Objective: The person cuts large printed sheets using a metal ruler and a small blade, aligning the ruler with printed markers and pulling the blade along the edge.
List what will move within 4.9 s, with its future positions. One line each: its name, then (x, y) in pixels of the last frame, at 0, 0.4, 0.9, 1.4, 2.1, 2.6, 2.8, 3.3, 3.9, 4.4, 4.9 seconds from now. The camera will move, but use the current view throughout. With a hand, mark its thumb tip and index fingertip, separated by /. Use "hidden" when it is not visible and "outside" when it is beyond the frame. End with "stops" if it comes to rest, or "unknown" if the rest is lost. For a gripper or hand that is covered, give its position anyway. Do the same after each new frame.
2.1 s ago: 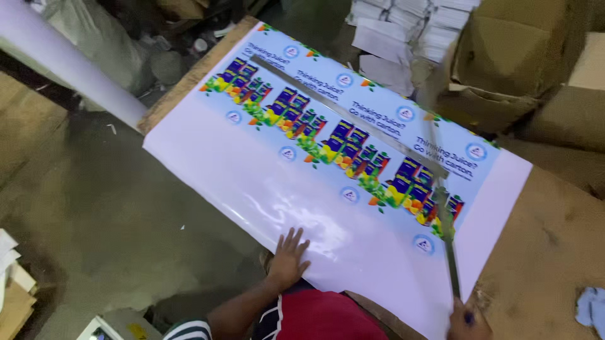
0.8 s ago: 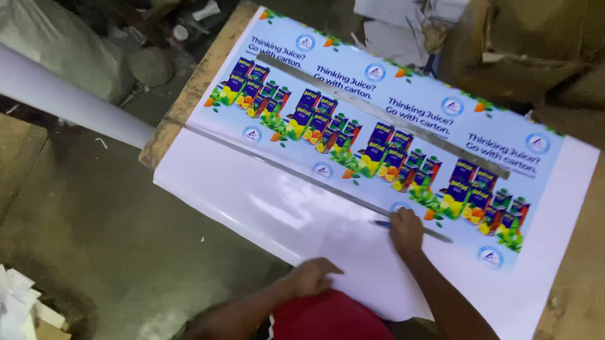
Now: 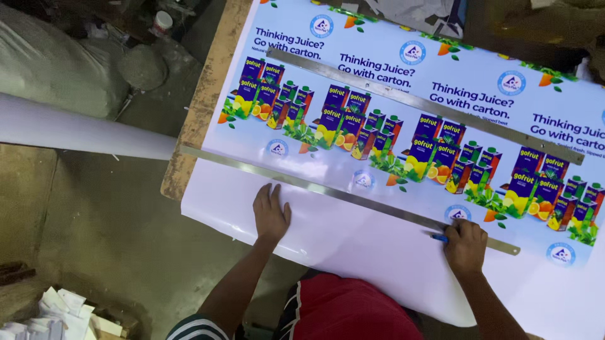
long thin steel ruler: (345, 196) (323, 195) (333, 166) (344, 166) (347, 169) (348, 169) (348, 167) (343, 159) (341, 158) (348, 165) (351, 167)
blue utility knife: (441, 238) (454, 239) (466, 214) (468, 213) (477, 221) (476, 222) (477, 219) (481, 213) (478, 214) (473, 213) (473, 215)
left hand: (287, 206)/(279, 189) (280, 182)/(245, 168) (286, 157)/(253, 140) (285, 151)/(249, 134) (285, 150)/(248, 136) (285, 151)/(249, 136) (288, 154)/(250, 134) (285, 146)/(250, 132) (286, 146)/(251, 130) (282, 153)/(243, 132) (282, 150)/(243, 134)
right hand: (449, 233)/(450, 238) (438, 247)/(465, 242) (459, 218)/(475, 213) (458, 213)/(473, 210) (465, 220)/(482, 219) (467, 222)/(481, 218) (467, 214)/(479, 218) (470, 211)/(483, 208) (469, 212)/(482, 208) (463, 209)/(478, 209) (466, 212)/(479, 208)

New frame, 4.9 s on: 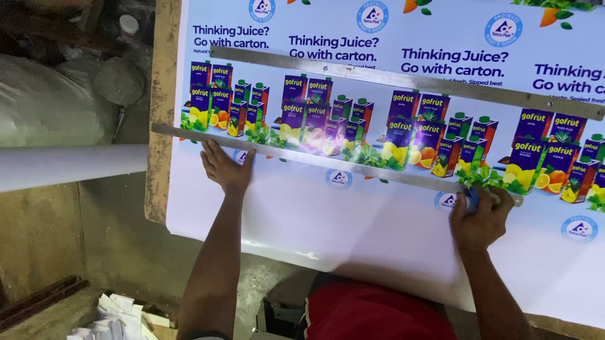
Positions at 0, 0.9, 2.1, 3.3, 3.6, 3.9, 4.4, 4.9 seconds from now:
long thin steel ruler: (326, 162) (321, 159) (186, 136) (184, 133) (251, 148) (285, 152) (308, 154) (305, 156)
blue utility knife: (471, 197) (479, 194) (187, 119) (213, 129) (256, 140) (314, 152) (364, 161) (429, 204)
left hand: (254, 154)/(208, 145) (259, 152)/(211, 142) (266, 157)/(219, 144) (255, 155)/(217, 139) (265, 153)/(212, 141) stops
right hand: (462, 196)/(478, 188) (464, 196)/(488, 190) (192, 124)/(189, 118) (223, 133)/(213, 131) (268, 153)/(253, 142) (324, 162)/(308, 151) (371, 172)/(363, 159) (440, 211)/(438, 204)

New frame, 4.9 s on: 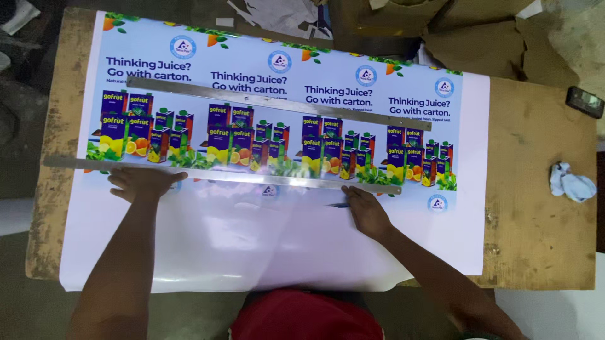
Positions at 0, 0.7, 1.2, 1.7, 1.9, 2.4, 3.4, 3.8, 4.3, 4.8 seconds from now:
long thin steel ruler: (232, 177) (258, 177) (231, 179) (197, 178) (194, 180) (203, 181) (273, 174) (286, 180) stops
blue utility knife: (340, 205) (347, 200) (316, 174) (211, 169) (208, 169) (212, 171) (342, 179) (391, 185) (407, 185) (409, 184)
left hand: (187, 177)/(124, 174) (325, 188)/(282, 188) (327, 191)/(274, 186) (306, 187)/(274, 184) (306, 188)/(274, 185) (318, 192)/(277, 186) (331, 188)/(276, 182) stops
right hand: (349, 209)/(347, 204) (357, 206)/(347, 192) (322, 176)/(323, 175) (215, 173)/(207, 169) (214, 174)/(206, 169) (220, 174)/(215, 172) (350, 183)/(345, 181) (395, 188)/(393, 187) (413, 189)/(407, 187) (417, 189)/(411, 186)

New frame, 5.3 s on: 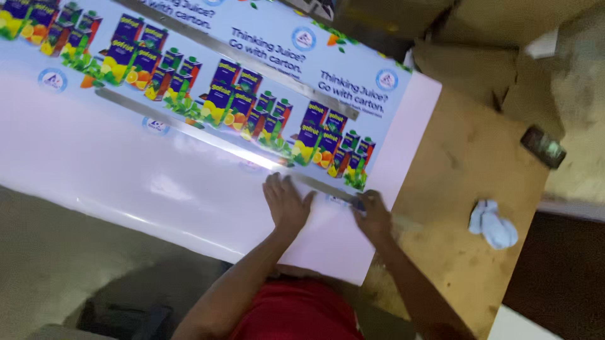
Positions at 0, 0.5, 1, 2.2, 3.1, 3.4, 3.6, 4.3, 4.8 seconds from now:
long thin steel ruler: (255, 159) (318, 179) (319, 179) (326, 178) (322, 178) (309, 174) (308, 173) (319, 177) (313, 175)
blue utility knife: (359, 205) (388, 220) (390, 223) (395, 221) (336, 175) (307, 166) (306, 168) (342, 185) (418, 220)
left hand: (315, 199)/(285, 182) (300, 174)/(266, 159) (305, 176)/(266, 160) (304, 175)/(265, 158) (314, 180)/(267, 157) stops
right hand: (353, 211)/(358, 199) (387, 216)/(392, 208) (389, 217)/(395, 209) (397, 212)/(400, 209) (341, 188)/(336, 175) (311, 177)/(309, 171) (317, 180)/(316, 177) (348, 195)/(344, 191) (432, 234)/(427, 228)

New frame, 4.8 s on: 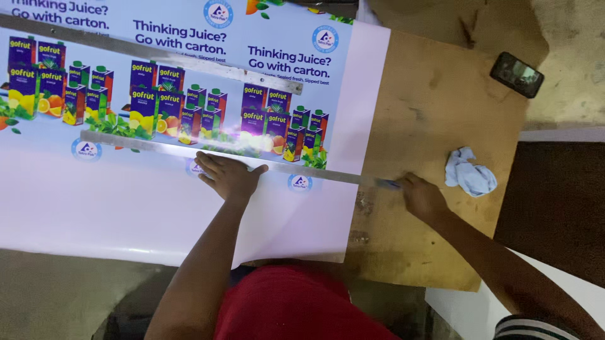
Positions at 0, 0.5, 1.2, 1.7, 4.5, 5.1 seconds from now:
long thin steel ruler: (265, 164) (264, 206) (319, 212) (430, 205) hidden hidden
blue utility knife: (389, 183) (366, 197) (379, 285) (385, 258) hidden hidden
white margin strip of printed sheet: (132, 203) (132, 203) (132, 203) (132, 203) (80, 276) outside
left hand: (268, 171)/(209, 160) (255, 200)/(205, 188) (311, 189)/(322, 186) (297, 212)/(294, 186) outside outside
right hand: (406, 195)/(400, 189) (374, 209)/(372, 189) (370, 286)/(375, 277) (387, 261)/(398, 249) (43, 148)/(15, 124) outside

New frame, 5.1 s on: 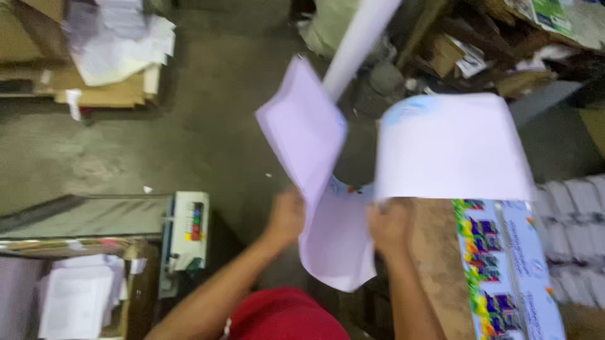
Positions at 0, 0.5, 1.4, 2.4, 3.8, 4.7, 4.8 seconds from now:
wide steel ruler: (510, 269) hidden hidden (519, 291) (529, 326) outside outside
white margin strip of printed sheet: (340, 231) (155, 167) outside hidden hidden hidden hidden
left hand: (303, 206)/(312, 203) (180, 184)/(176, 178) (72, 276)/(45, 271) (457, 323)/(484, 302) (460, 323)/(485, 305) (465, 327)/(487, 310) (465, 328)/(486, 309)
right hand: (379, 214)/(379, 220) (239, 240)/(231, 225) (312, 251)/(311, 241) outside outside outside outside

